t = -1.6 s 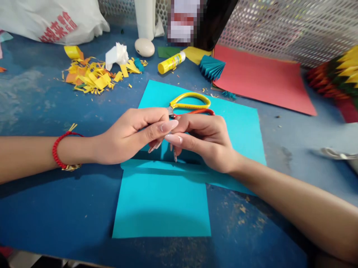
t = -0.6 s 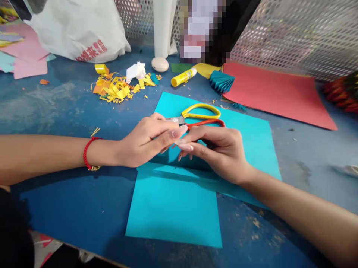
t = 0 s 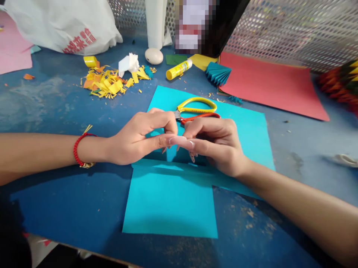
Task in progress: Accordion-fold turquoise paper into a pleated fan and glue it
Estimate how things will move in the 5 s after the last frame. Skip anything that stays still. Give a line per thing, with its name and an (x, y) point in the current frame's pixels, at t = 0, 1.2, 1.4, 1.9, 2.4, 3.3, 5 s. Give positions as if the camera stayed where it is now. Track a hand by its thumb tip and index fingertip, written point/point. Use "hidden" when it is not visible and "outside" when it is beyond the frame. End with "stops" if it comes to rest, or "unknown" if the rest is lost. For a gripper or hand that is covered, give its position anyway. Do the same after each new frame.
turquoise pleated paper: (171, 199) (171, 199) (171, 199) (171, 199) (171, 199) (177, 214) (156, 197)
small piece of clear tape: hidden (204, 123) (190, 129) (178, 184) hidden hidden hidden
left hand: (188, 140)/(171, 147) (182, 127)/(170, 137) (188, 127)/(169, 139) (195, 137)/(170, 152) unknown
right hand: (178, 144)/(188, 150) (193, 120)/(200, 130) (182, 135)/(189, 139) (167, 145)/(182, 149) (186, 115)/(192, 125) (230, 217)/(227, 192) (222, 186)/(201, 187)

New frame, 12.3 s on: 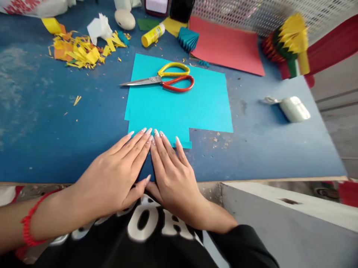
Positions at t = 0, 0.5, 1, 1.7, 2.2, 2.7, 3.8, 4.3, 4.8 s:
turquoise pleated paper: (159, 128) (160, 130) (161, 128) (160, 128) (159, 127) (158, 128) (146, 117) (160, 182) (154, 148)
left hand: (147, 174)/(153, 142) (145, 152)/(153, 139) (164, 168)/(161, 135) (180, 175)/(157, 132) (174, 167)/(165, 134) (157, 177)/(147, 135) (157, 146)/(144, 163) (161, 162)/(159, 164) (147, 168)/(166, 166)
right hand: (146, 174)/(151, 142) (176, 145)/(175, 137) (174, 157)/(174, 136) (174, 173)/(169, 142) (169, 169)/(166, 141) (173, 164)/(172, 141) (162, 170)/(151, 174) (189, 158)/(169, 152) (192, 177)/(178, 177)

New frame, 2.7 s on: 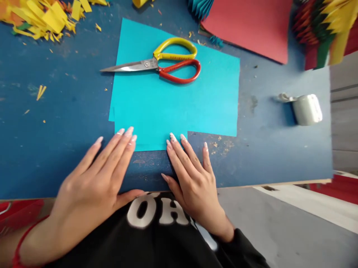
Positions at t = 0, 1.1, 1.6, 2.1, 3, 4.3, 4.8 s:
turquoise pleated paper: (151, 130) (131, 131) (148, 206) (145, 159) (151, 150) (150, 147) (150, 147)
left hand: (147, 187)/(137, 141) (142, 183)/(128, 189) (150, 186)/(149, 178) (136, 181)/(158, 181) (125, 165)/(135, 153) (157, 195)/(165, 162) (152, 182)/(163, 156)
right hand: (167, 172)/(167, 146) (149, 202)/(137, 201) (185, 177)/(161, 171) (186, 202)/(170, 194) (172, 164)/(172, 162) (178, 157)/(175, 150) (180, 158)/(174, 153)

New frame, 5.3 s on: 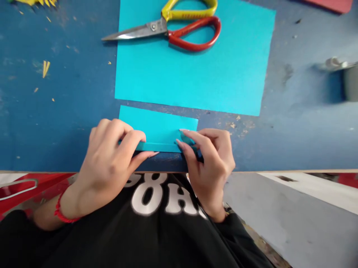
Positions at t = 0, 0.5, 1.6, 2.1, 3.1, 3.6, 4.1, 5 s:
turquoise pleated paper: (158, 132) (157, 132) (157, 131) (156, 129) (157, 132) (153, 127) (146, 137) (150, 145)
left hand: (149, 148)/(143, 141) (143, 139)/(134, 147) (137, 149)/(145, 138) (144, 174)/(145, 145) (144, 173)/(139, 143) unknown
right hand: (184, 141)/(182, 131) (178, 143)/(179, 148) (177, 144)/(178, 138) (146, 182)/(154, 144) (190, 152)/(188, 150) (197, 152)/(197, 159) (148, 174)/(151, 152) (176, 157)/(177, 161)

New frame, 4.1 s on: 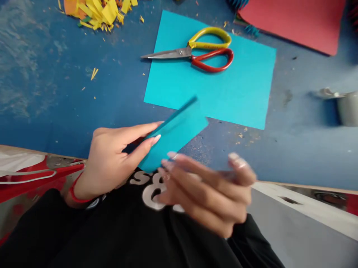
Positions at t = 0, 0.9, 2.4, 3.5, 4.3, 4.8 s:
turquoise pleated paper: (172, 134) (167, 145) (167, 138) (162, 122) (175, 154) (164, 153)
left hand: (156, 137)/(162, 129) (136, 159)/(145, 157) (156, 168)/(167, 150) (158, 167)/(165, 162) (158, 161)/(168, 149) (136, 158)/(144, 162)
right hand: (167, 169)/(170, 149) (190, 158)/(191, 161) (178, 167)/(165, 151) (193, 156)/(193, 158) unknown

